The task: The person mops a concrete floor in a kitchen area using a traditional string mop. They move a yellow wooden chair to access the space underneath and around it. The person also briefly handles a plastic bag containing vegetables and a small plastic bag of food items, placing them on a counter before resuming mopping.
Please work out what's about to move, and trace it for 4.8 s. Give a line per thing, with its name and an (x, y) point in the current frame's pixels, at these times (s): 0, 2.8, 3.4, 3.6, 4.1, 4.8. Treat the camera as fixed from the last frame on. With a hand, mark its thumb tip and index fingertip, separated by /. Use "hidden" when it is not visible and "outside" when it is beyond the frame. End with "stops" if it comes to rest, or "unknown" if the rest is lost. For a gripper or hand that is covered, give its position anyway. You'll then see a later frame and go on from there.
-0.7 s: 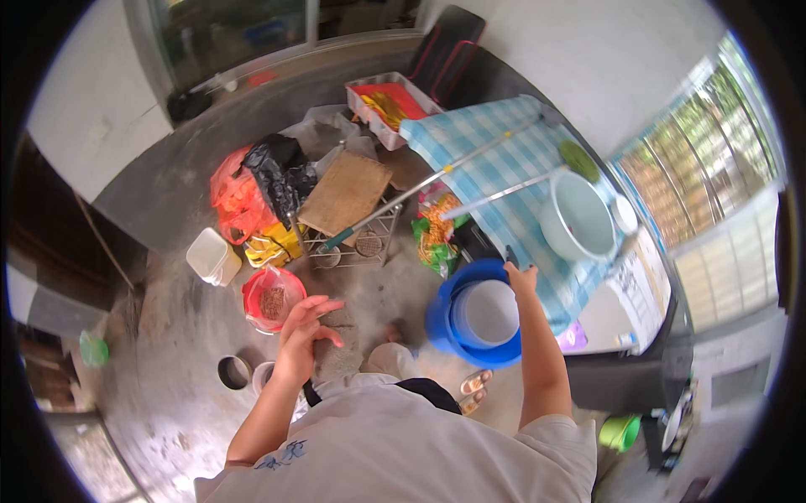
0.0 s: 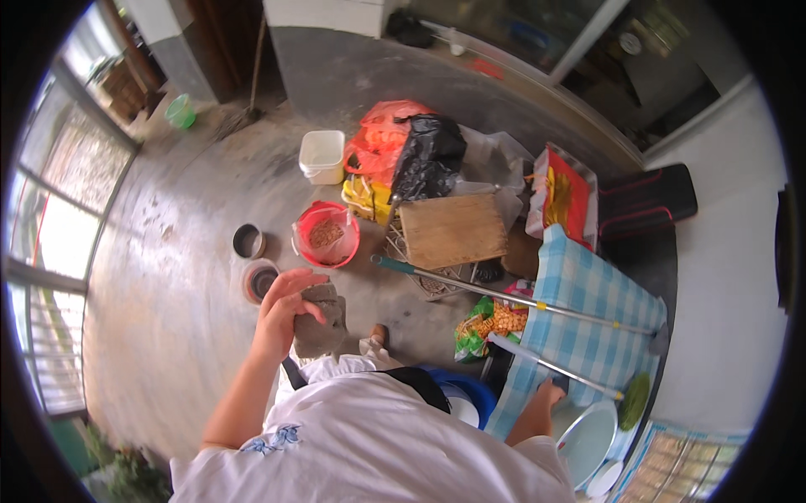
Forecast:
gray cleaning rag: (320, 322) (129, 160) (161, 100) (177, 76) (226, 35) (313, 11)
left hand: (297, 298)/(308, 272) (100, 140)/(102, 136) (143, 71)/(146, 68) (162, 53)/(166, 48) (220, 8)/(223, 4) outside
right hand: (545, 380)/(558, 391) (102, 130)/(109, 128) (157, 70)/(161, 65) (187, 39)/(190, 39) outside outside

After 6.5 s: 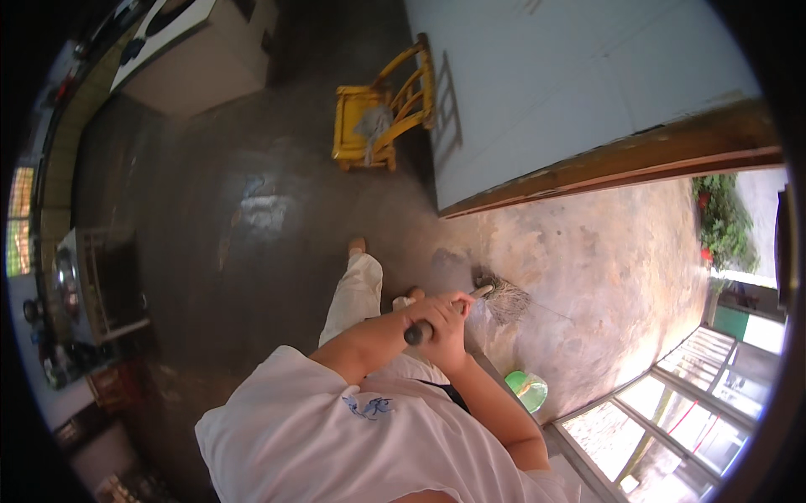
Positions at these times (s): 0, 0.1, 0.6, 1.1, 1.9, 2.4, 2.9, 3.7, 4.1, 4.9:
wooden-handled string mop: (479, 296) (461, 295) (229, 268) (182, 214) (144, 179) (109, 152) (89, 142) (74, 133) (69, 128) (64, 126)
left hand: (467, 294)/(471, 306) (445, 299)/(450, 307) (248, 263)/(253, 267) (225, 209)/(230, 213) (176, 179)/(177, 182) (128, 144)/(130, 145) (105, 137)/(106, 139) (85, 129)/(85, 130) (79, 127)/(79, 127) (71, 123)/(71, 124)
right hand: (408, 319)/(418, 317) (377, 314)/(387, 311) (192, 323)/(175, 314) (213, 242)/(216, 224) (160, 201)/(161, 197) (120, 157)/(121, 152) (94, 148)/(94, 143) (77, 138)/(77, 135) (71, 133)/(71, 131) (65, 128)/(65, 127)

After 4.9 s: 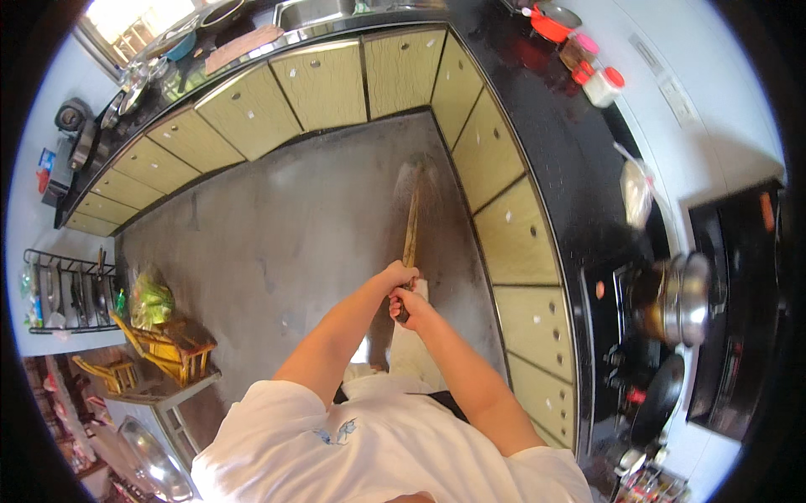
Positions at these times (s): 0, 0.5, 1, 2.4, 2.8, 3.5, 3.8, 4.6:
wooden-handled string mop: (412, 229) (431, 138) (382, 140) (192, 157) (180, 136) (195, 129) (208, 127) (225, 132)
left hand: (418, 274)/(413, 279) (445, 177)/(443, 182) (392, 167)/(388, 170) (202, 155)/(207, 156) (185, 135)/(193, 136) (198, 130)/(204, 132) (215, 128)/(218, 131) (243, 122)/(249, 124)
right hand: (392, 291)/(394, 294) (429, 189)/(433, 190) (360, 199)/(362, 203) (220, 119)/(217, 118) (203, 118)/(193, 121) (262, 119)/(258, 114) (350, 61)/(354, 57) (311, 64)/(307, 73)

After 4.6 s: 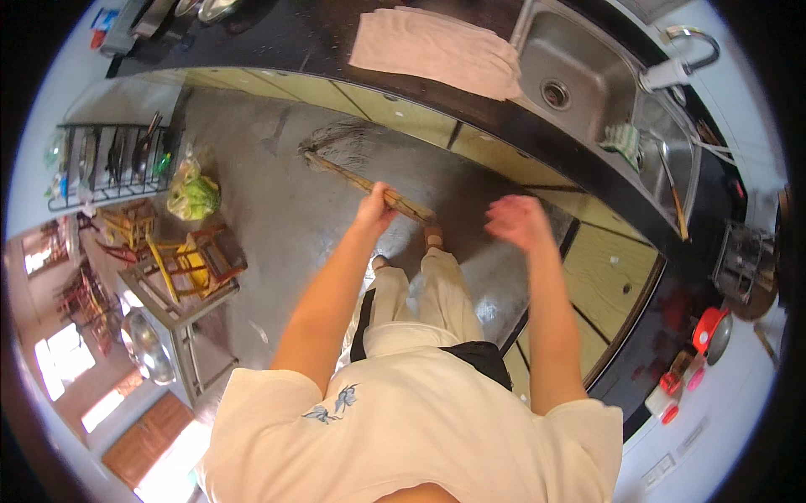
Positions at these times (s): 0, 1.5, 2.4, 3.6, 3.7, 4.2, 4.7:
wooden-handled string mop: (353, 179) (192, 126) (149, 107) (192, 118) (201, 117) (233, 140) (325, 224)
left hand: (385, 185)/(391, 189) (222, 123)/(227, 124) (167, 100)/(169, 101) (225, 127)/(228, 135) (238, 129)/(240, 137) (273, 156)/(276, 161) (367, 236)/(369, 245)
right hand: (521, 196)/(506, 201) (215, 144)/(215, 141) (157, 112)/(157, 110) (204, 150)/(211, 147) (216, 155)/(224, 152) (243, 189)/(256, 188) (362, 310)/(374, 301)

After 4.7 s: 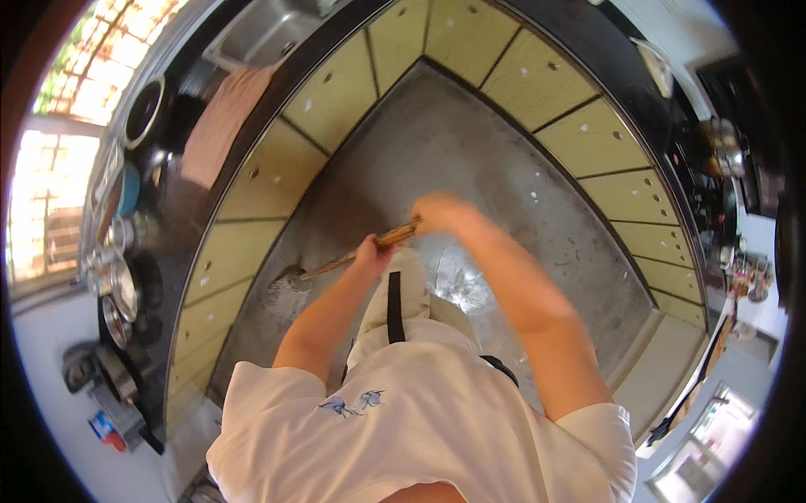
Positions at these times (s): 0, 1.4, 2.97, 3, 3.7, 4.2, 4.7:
wooden-handled string mop: (340, 262) (637, 239) (668, 387) (666, 389) (620, 437) (606, 456) (632, 396)
left hand: (373, 234)/(382, 235) (621, 251)/(619, 255) (653, 389)/(651, 389) (652, 390)/(650, 390) (602, 442)/(597, 443) (588, 462)/(587, 461) (614, 400)/(612, 400)
right hand: (423, 234)/(420, 223) (658, 294)/(654, 294) (659, 415)/(657, 416) (657, 416)/(655, 416) (600, 471)/(597, 469) (586, 497)/(586, 491) (615, 448)/(615, 438)

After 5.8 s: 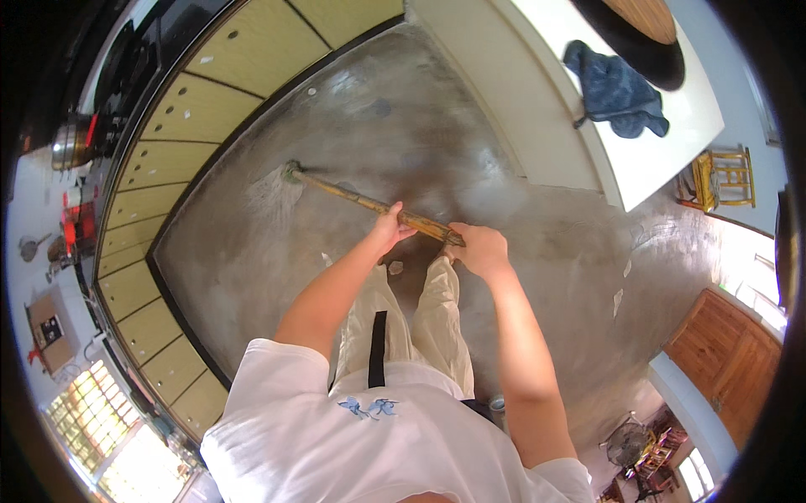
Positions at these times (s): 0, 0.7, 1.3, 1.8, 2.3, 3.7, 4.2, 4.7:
wooden-handled string mop: (359, 200) (435, 173) (286, 260) (250, 357) (272, 374) (187, 291) (212, 364) (218, 380)
left hand: (400, 202)/(409, 209) (450, 191)/(451, 197) (328, 254)/(328, 260) (276, 343)/(278, 345) (297, 349)/(304, 347) (209, 281)/(211, 283) (227, 349)/(229, 349) (229, 357)/(233, 352)
right hand: (456, 250)/(454, 228) (436, 284)/(441, 287) (324, 354)/(328, 350) (297, 390)/(296, 387) (287, 366)/(286, 362) (211, 335)/(211, 334) (221, 372)/(220, 369) (196, 357)/(193, 354)

